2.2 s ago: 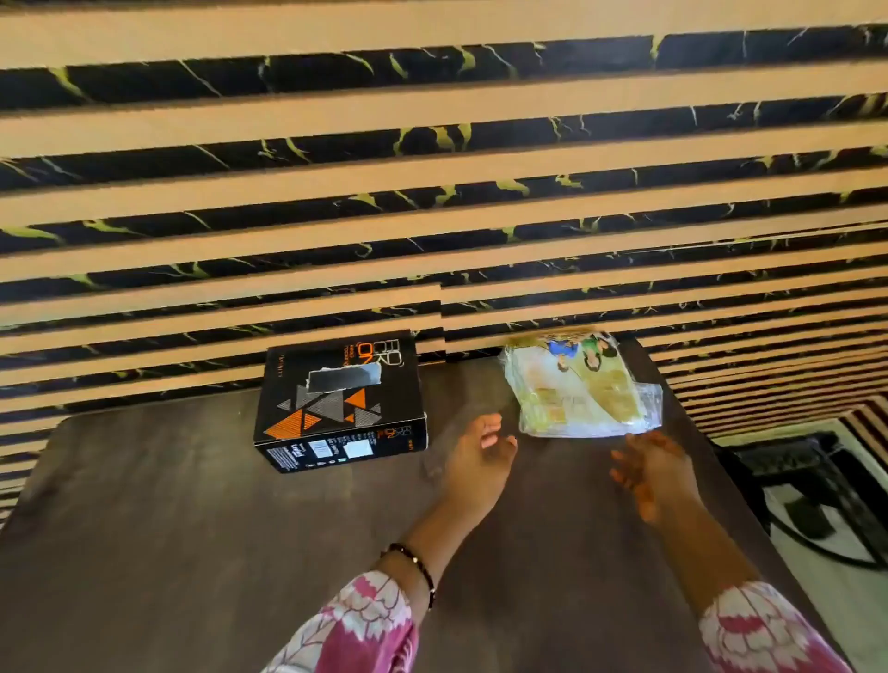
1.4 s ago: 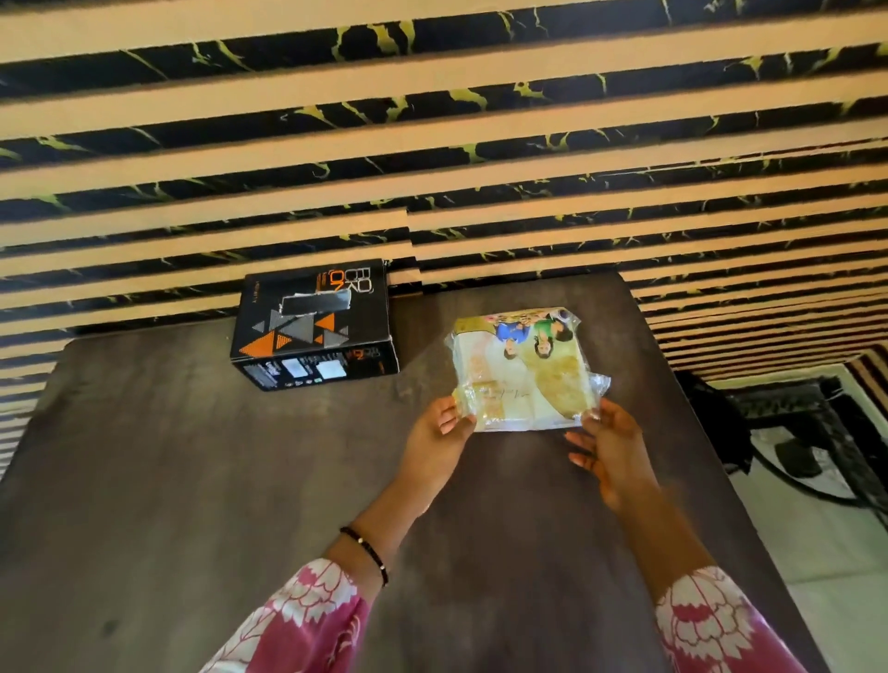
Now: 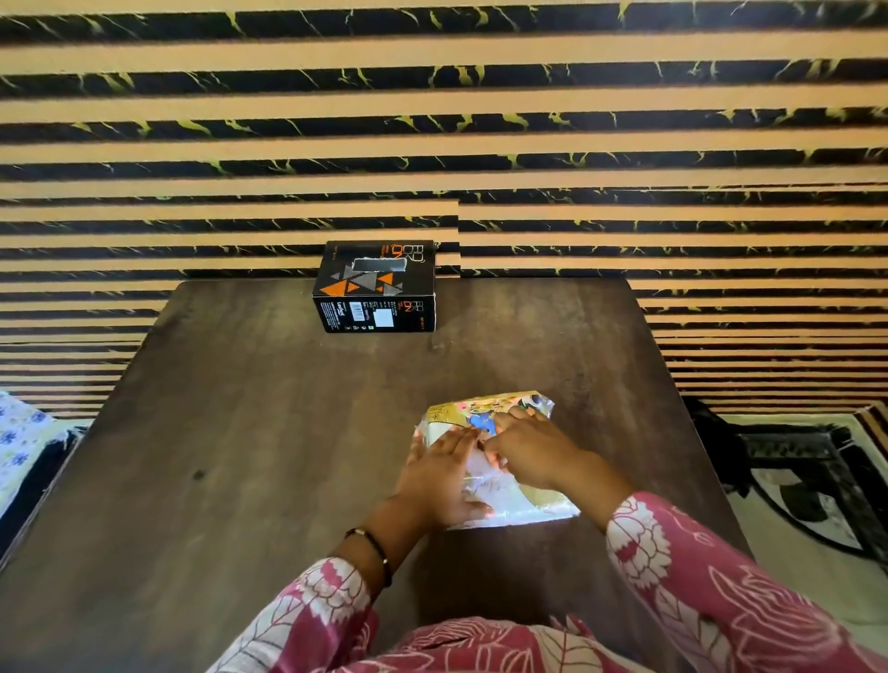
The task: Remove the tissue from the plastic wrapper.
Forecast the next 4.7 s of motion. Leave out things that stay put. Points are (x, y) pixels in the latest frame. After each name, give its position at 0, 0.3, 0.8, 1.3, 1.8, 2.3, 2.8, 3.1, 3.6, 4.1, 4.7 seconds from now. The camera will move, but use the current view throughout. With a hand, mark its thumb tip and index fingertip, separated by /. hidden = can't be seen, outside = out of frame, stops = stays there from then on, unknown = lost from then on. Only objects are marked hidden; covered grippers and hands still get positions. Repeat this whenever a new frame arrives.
printed clear plastic wrapper: (490, 455) (491, 456) (497, 458) (494, 453) (476, 401) (489, 420) (491, 416) (490, 414) (491, 413) (501, 450) (461, 451)
stack of white tissues with orange border: (497, 472) (497, 474) (503, 472) (501, 467) (473, 404) (477, 405) (479, 404) (477, 404) (477, 409) (488, 440) (537, 464)
left hand: (491, 502)/(475, 424) (492, 502)/(481, 424) (490, 504)/(476, 428) (493, 495)/(474, 422) (518, 476)/(498, 425) (491, 481)/(496, 432) (488, 494)/(509, 426) (503, 489)/(517, 420) (522, 490)/(533, 417) (499, 436)/(490, 395) (376, 433)/(386, 448)
right hand: (510, 454)/(491, 459) (506, 442)/(482, 436) (512, 447)/(503, 453) (536, 436)/(514, 440) (555, 497)/(545, 480) (562, 569)/(544, 509) (536, 474)/(528, 454) (510, 459)/(502, 454) (504, 426)/(504, 427) (540, 434)/(522, 437) (580, 481)/(568, 439)

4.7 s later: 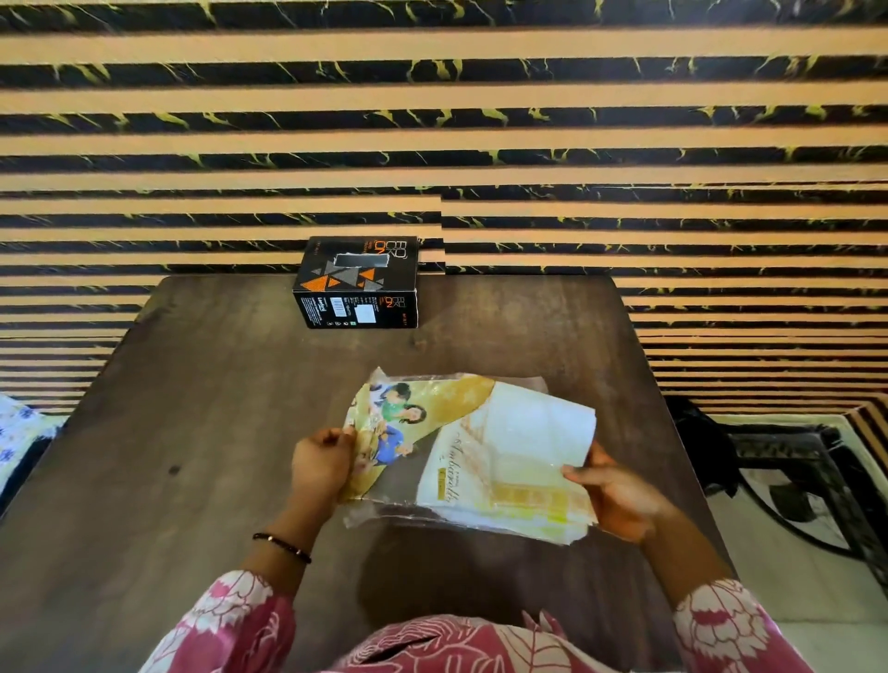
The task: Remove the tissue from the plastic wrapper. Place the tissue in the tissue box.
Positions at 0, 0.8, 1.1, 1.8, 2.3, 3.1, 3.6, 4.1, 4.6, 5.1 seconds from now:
printed clear plastic wrapper: (437, 447) (414, 482) (414, 481) (389, 498) (344, 496) (189, 496) (172, 504) (126, 501) stops
stack of white tissues with orange border: (516, 461) (588, 437) (614, 436) (617, 444) stops
black cardboard tissue box: (358, 280) (358, 280) (358, 280) (358, 280) (358, 280) (358, 280) (358, 280) (356, 278) (352, 304) (334, 403)
left hand: (352, 428)/(361, 443) (437, 470)/(401, 432) (426, 486)/(376, 462) (413, 515)/(364, 470) (297, 549)/(280, 516) (97, 533)/(84, 496) (121, 473)/(108, 441) (302, 305)/(283, 285) (304, 338)/(290, 306) (244, 455)/(233, 415)
right hand: (553, 477)/(545, 435) (631, 471)/(628, 432) (626, 483)/(646, 461) (491, 517)/(483, 491) (296, 587)/(332, 490) (110, 563)/(138, 476) (237, 426)/(212, 413) (390, 303)/(409, 294) (390, 330)/(406, 310) (392, 464)/(396, 434)

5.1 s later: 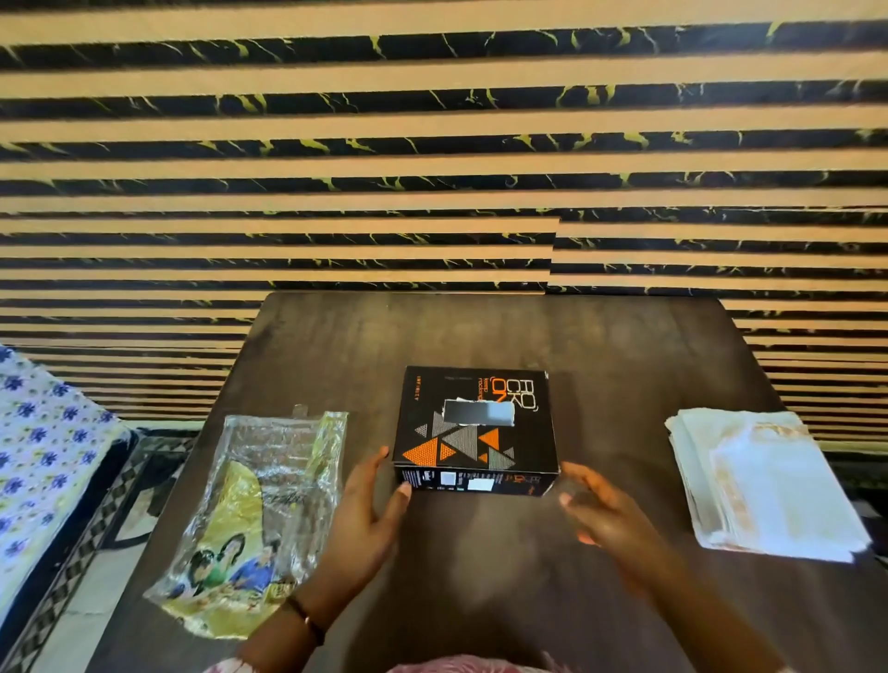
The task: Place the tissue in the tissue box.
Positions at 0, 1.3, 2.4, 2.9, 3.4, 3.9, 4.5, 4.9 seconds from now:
black cardboard tissue box: (476, 429) (503, 491) (506, 496) (522, 508) (526, 507) (555, 514) (536, 498) (590, 517)
left hand: (408, 482)/(390, 441) (545, 478)/(517, 424) (553, 477)/(520, 422) (550, 480)/(519, 422) (578, 561)/(541, 445) (579, 559)/(544, 442) (578, 549)/(541, 442) (587, 554)/(543, 439)
right hand: (558, 498)/(553, 465) (565, 439)/(556, 421) (608, 504)/(586, 456) (621, 594)/(584, 584) (587, 595)/(546, 575) (588, 468)/(580, 430) (560, 423)/(545, 421) (605, 469)/(597, 442)

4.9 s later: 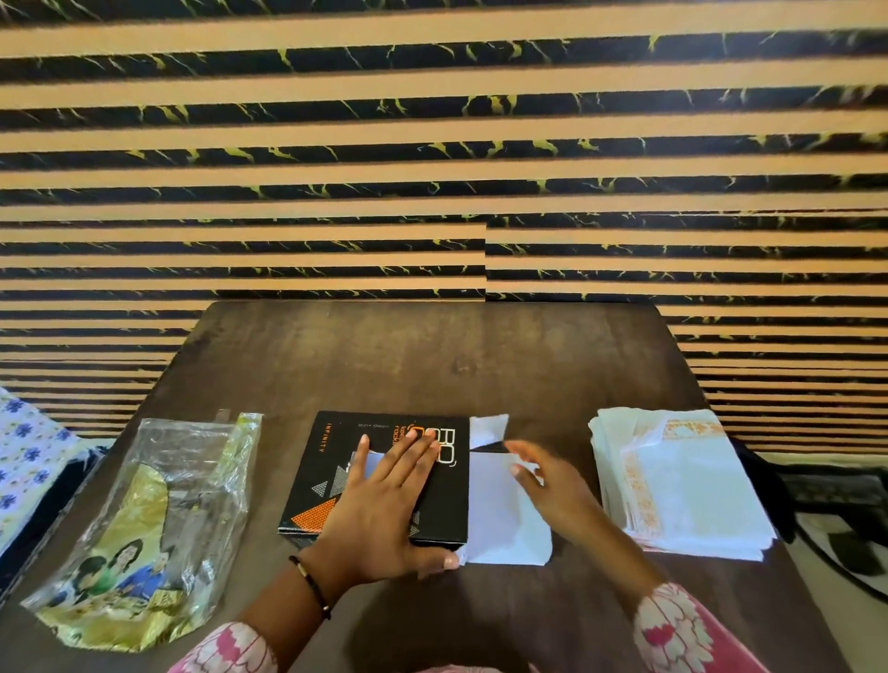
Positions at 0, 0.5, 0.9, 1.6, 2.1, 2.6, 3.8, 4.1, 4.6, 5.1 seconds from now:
stack of white tissues with orange border: (677, 480) (677, 480) (677, 480) (679, 476) (606, 417) (469, 429) (646, 547) (644, 598) (659, 585) (648, 575)
left hand: (467, 548)/(438, 433) (472, 480)/(451, 424) (466, 475)/(449, 422) (466, 479)/(451, 423) (503, 443)/(508, 444) (423, 411)/(492, 408) (588, 550)/(569, 445) (622, 580)/(608, 538) (644, 558)/(616, 502) (625, 551)/(617, 506)
right hand: (507, 465)/(504, 439) (588, 538)/(628, 464) (629, 519)/(636, 456) (638, 523)/(642, 453) (636, 447)/(636, 401) (514, 543)/(463, 478) (683, 542)/(672, 499) (695, 589)/(693, 597) (712, 589)/(708, 596) (669, 568)/(675, 569)

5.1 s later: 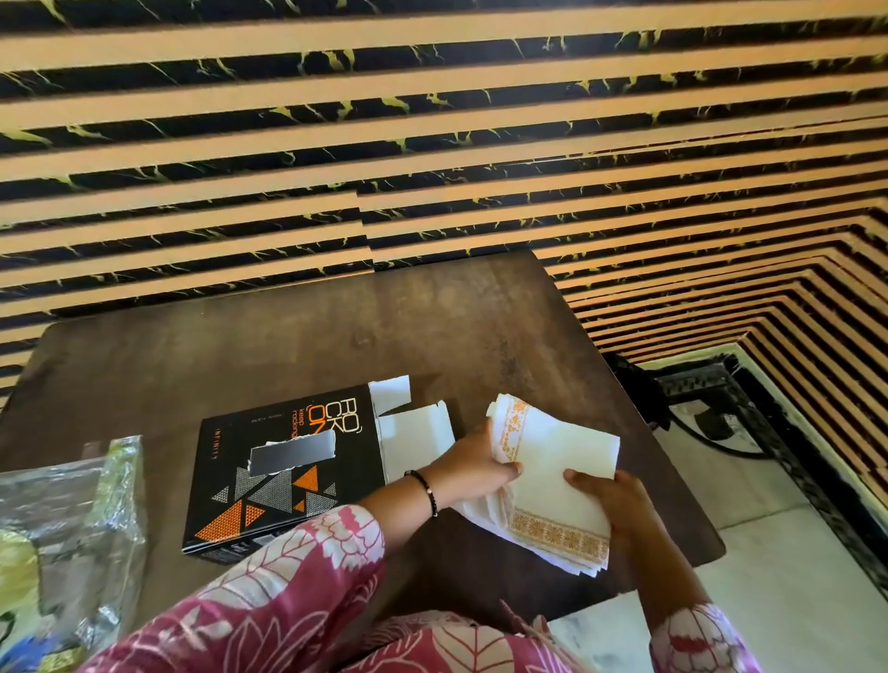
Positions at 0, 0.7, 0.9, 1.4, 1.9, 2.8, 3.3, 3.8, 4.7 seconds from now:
stack of white tissues with orange border: (544, 482) (549, 428) (548, 427) (545, 429) (538, 437) (547, 470) (539, 443) (540, 445) (534, 430)
left hand: (525, 467)/(516, 432) (525, 428)/(518, 362) (524, 433)/(518, 372) (525, 442)/(511, 370) (518, 449)/(510, 405) (513, 447)/(520, 413) (503, 433)/(503, 398) (503, 425)/(501, 395) (451, 297)/(463, 309)
right hand: (564, 471)/(570, 471) (571, 438)/(579, 395) (569, 437)/(575, 398) (564, 442)/(565, 397) (546, 453)/(547, 391) (587, 437)/(538, 402) (555, 380)/(536, 387) (577, 382)/(539, 377) (557, 401)/(560, 357)

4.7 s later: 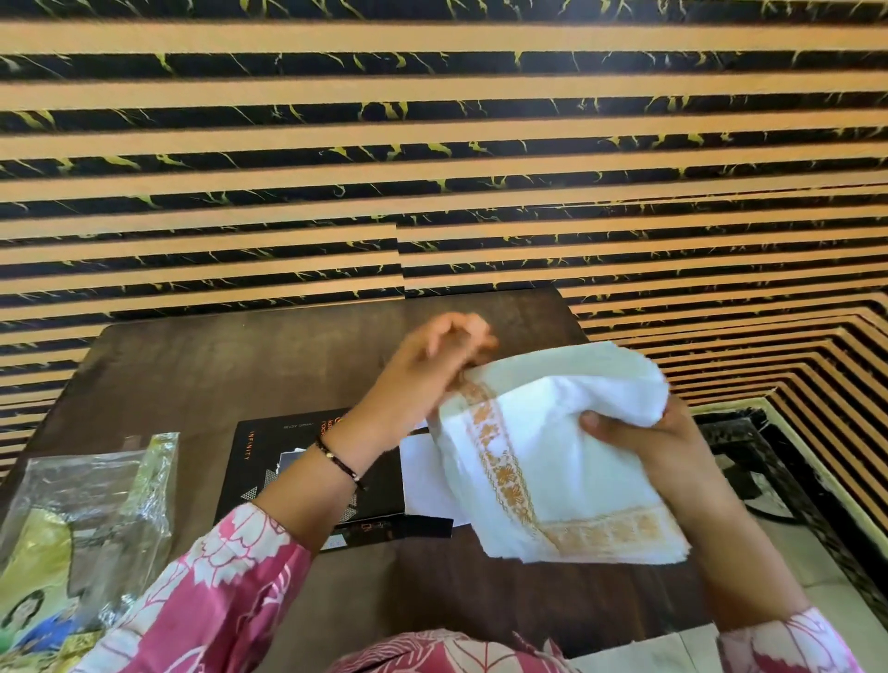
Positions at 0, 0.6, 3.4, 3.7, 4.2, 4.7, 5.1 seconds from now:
stack of white tissues with orange border: (555, 452) (502, 450) (466, 474) (468, 481) (469, 489) (458, 483) (458, 489)
black cardboard tissue box: (294, 469) (294, 469) (308, 481) stops
left hand: (485, 321)/(494, 334) (443, 365)/(499, 386) (405, 513)/(404, 443) (403, 514)/(408, 482) (429, 508)/(419, 442) (377, 461)/(372, 418) (365, 457)/(369, 418)
right hand: (579, 426)/(583, 385) (518, 412)/(534, 394) (514, 459)/(498, 465) (505, 473)/(493, 460) (494, 485)/(495, 453) (481, 479)/(479, 440) (480, 491)/(478, 468)

